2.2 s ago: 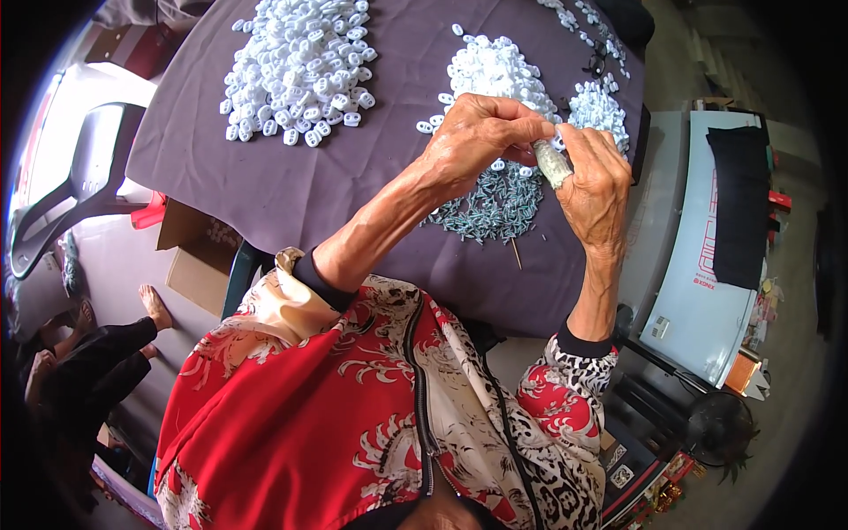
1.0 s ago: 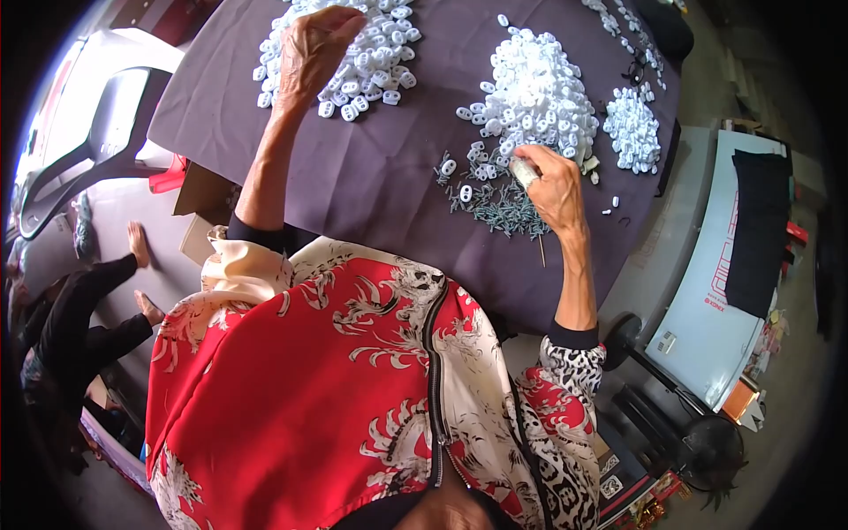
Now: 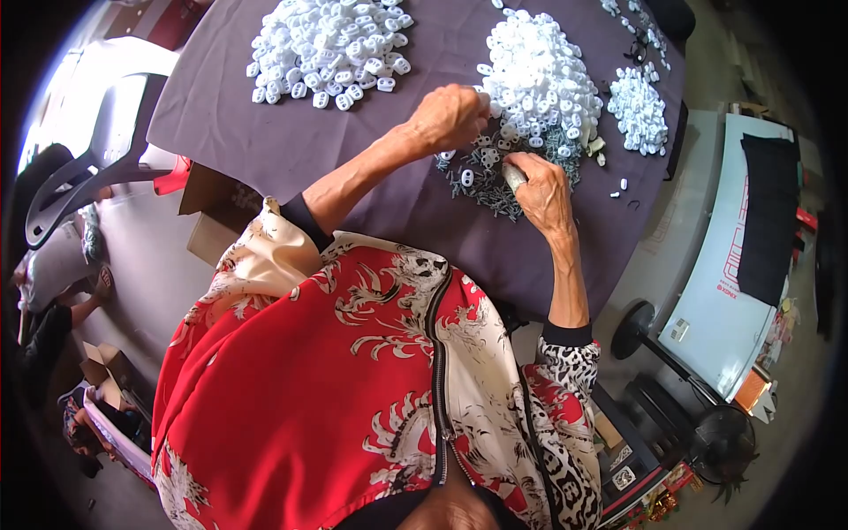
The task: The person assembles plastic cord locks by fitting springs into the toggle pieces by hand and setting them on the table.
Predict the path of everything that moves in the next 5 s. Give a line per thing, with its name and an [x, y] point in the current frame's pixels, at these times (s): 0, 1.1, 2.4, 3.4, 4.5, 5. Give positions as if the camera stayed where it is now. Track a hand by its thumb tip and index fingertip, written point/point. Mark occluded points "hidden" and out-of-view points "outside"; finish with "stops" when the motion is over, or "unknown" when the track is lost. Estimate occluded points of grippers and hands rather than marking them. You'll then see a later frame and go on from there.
white cord lock plunger: hidden [486, 94] [639, 103] [631, 99] [622, 94] hidden
left hand: [479, 118]/[478, 114] [483, 92]/[486, 92] [642, 113]/[641, 101] [630, 104]/[631, 91] [623, 96]/[627, 85] [623, 99]/[621, 105]
right hand: [520, 170]/[513, 158] [498, 155]/[494, 148] [659, 120]/[663, 107] [655, 133]/[655, 97] [657, 128]/[653, 96] [649, 121]/[645, 96]

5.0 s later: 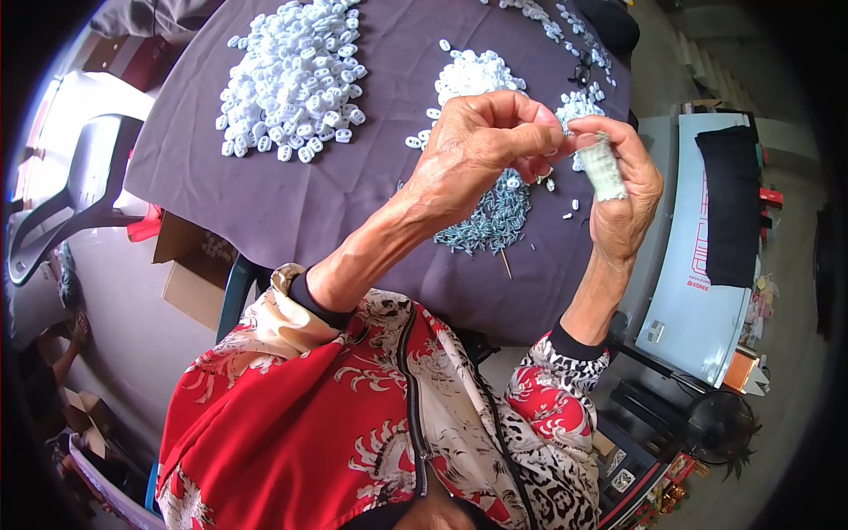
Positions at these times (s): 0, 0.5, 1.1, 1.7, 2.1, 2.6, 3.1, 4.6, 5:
white cord lock plunger: hidden hidden [546, 153] [544, 132] [546, 128] [555, 137] [554, 135] [550, 141] [552, 132]
left hand: [557, 133]/[557, 138] [551, 136]/[547, 140] [545, 131]/[548, 136] [537, 115]/[547, 123] [541, 127]/[546, 126] [552, 137]/[555, 137] [556, 135]/[556, 140] [552, 144]/[554, 147] [551, 132]/[554, 134]
right hand: [584, 147]/[578, 126] [565, 146]/[567, 139] [578, 156]/[563, 126] [564, 155]/[562, 135] [590, 157]/[572, 125] [585, 147]/[573, 128] [584, 145]/[576, 127] [577, 159]/[568, 133] [585, 152]/[578, 116]

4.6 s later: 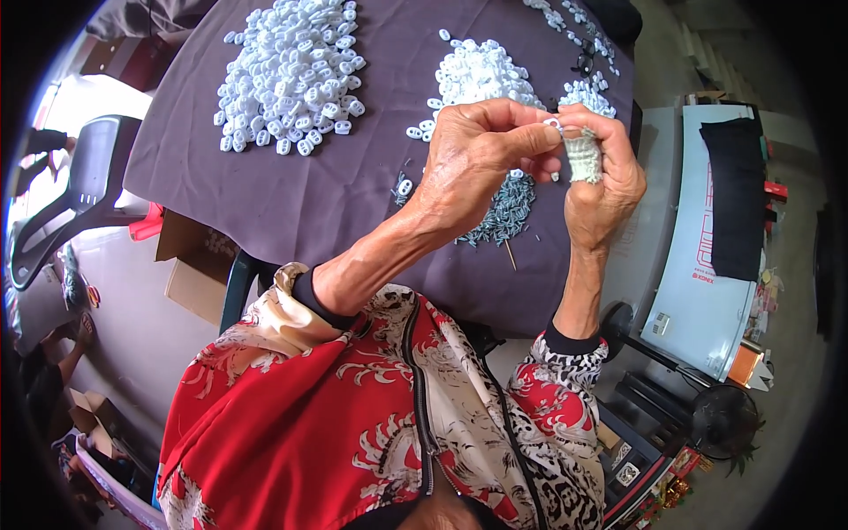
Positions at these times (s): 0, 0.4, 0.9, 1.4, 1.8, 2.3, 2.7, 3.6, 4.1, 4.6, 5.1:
white cord lock plunger: [553, 126] [554, 116] [503, 59] [464, 33] [459, 32] [486, 61] [549, 115] [544, 104] [544, 105] [547, 104] [552, 109]
small metal spring: [566, 129] [569, 119] [520, 58] [481, 31] [475, 30] [524, 80] [560, 127] hidden hidden [557, 109] hidden
white oval cord lock housing: hidden hidden hidden hidden hidden [515, 107] [581, 119] [576, 103] [570, 102] stops
left hand: [555, 129]/[558, 132] [554, 117]/[557, 119] [498, 63]/[502, 56] [458, 34]/[464, 42] [456, 36]/[465, 39] [481, 61]/[486, 65] [553, 117]/[550, 121] [548, 105]/[545, 113] [545, 105]/[546, 109] [549, 106]/[549, 112] [553, 111]/[553, 114]
right hand: [582, 145]/[572, 119] [589, 138]/[581, 100] [490, 151]/[486, 138] [459, 153]/[440, 138] [421, 140]/[424, 137] [524, 108]/[518, 95] [593, 129]/[586, 104] [586, 127]/[587, 84] [578, 118]/[578, 82] [578, 121]/[576, 83] [572, 123]/[575, 89]

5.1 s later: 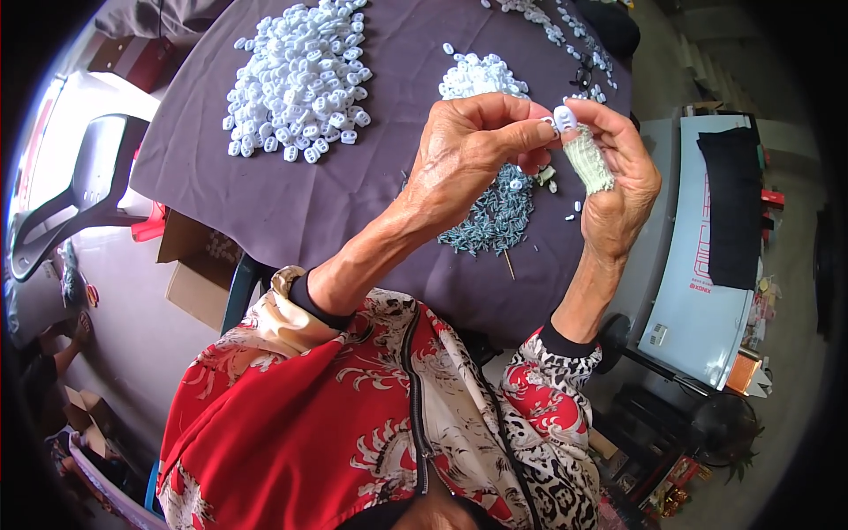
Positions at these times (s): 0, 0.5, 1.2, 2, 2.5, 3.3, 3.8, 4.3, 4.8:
white oval cord lock housing: [564, 119] [566, 121] [582, 119] [566, 122] [557, 121] [569, 115] [569, 116] [560, 114] [549, 114]
left hand: [551, 126]/[551, 129] [550, 127]/[551, 129] [546, 117]/[549, 123] [541, 121]/[539, 119] [541, 117]/[538, 112] [543, 124]/[543, 118] [545, 124]/[546, 118] [546, 119]/[545, 108] unknown
right hand: [569, 138]/[572, 105] [569, 138]/[571, 107] [589, 142]/[591, 104] [568, 139]/[576, 111] [568, 140]/[573, 111] [581, 134]/[578, 100] [582, 138]/[581, 101] [570, 129]/[573, 100] [564, 135]/[558, 101]

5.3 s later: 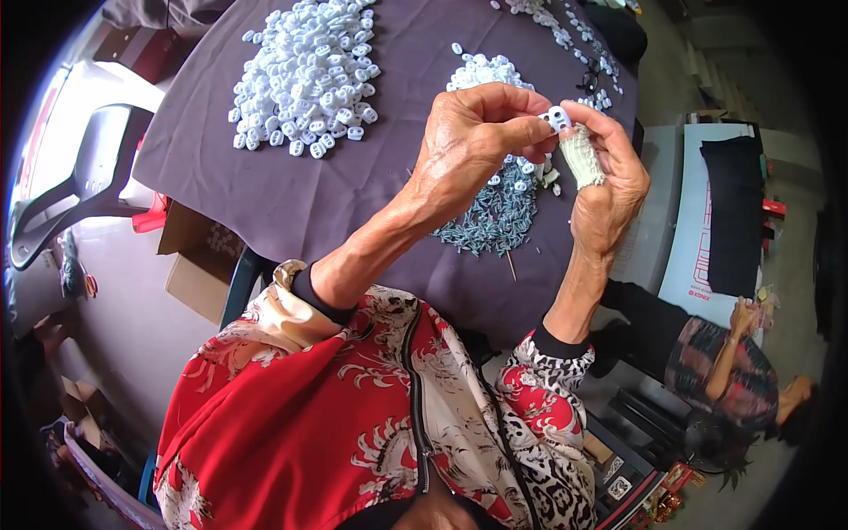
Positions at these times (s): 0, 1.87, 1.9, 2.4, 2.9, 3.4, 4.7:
white oval cord lock housing: [558, 119] [547, 126] [547, 126] [544, 135] [543, 140] [536, 146] hidden
right hand: [570, 132]/[569, 106] [541, 140]/[551, 110] [539, 140]/[550, 109] [536, 145]/[548, 117] [537, 150]/[547, 132] [548, 155]/[544, 146] [477, 179]/[475, 167]

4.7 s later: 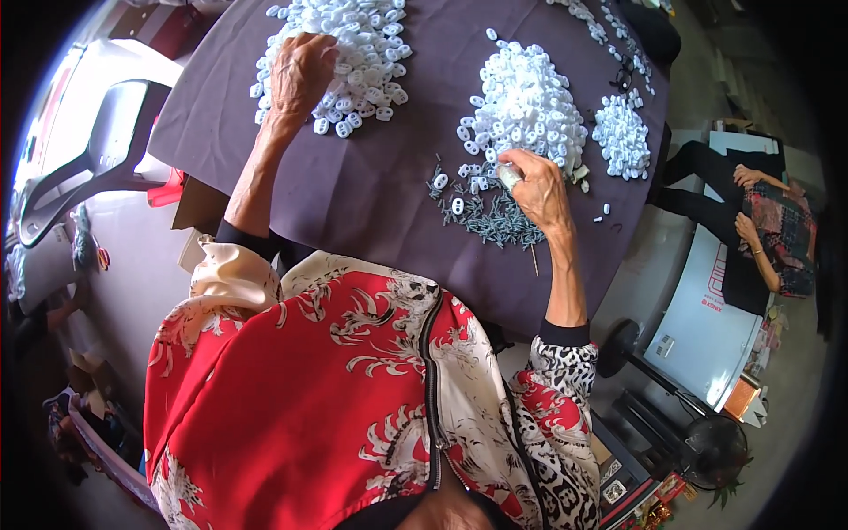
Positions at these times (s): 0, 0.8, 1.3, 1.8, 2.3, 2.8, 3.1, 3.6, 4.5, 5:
left hand: [336, 48]/[333, 37] [456, 137]/[456, 129] [438, 151]/[442, 149] [489, 133]/[482, 140] [452, 184]/[458, 173] [453, 150]/[452, 143] [463, 169]/[463, 162] [478, 163]/[476, 156] [586, 143]/[589, 131] [598, 157]/[604, 136]
right hand: [506, 170]/[505, 157] [485, 153]/[484, 150] [481, 157]/[472, 146] [496, 143]/[495, 129] [519, 162]/[516, 160] [517, 177]/[515, 174] [511, 183]/[509, 178] [521, 192]/[519, 186] [634, 171]/[625, 146] [631, 171]/[626, 153]

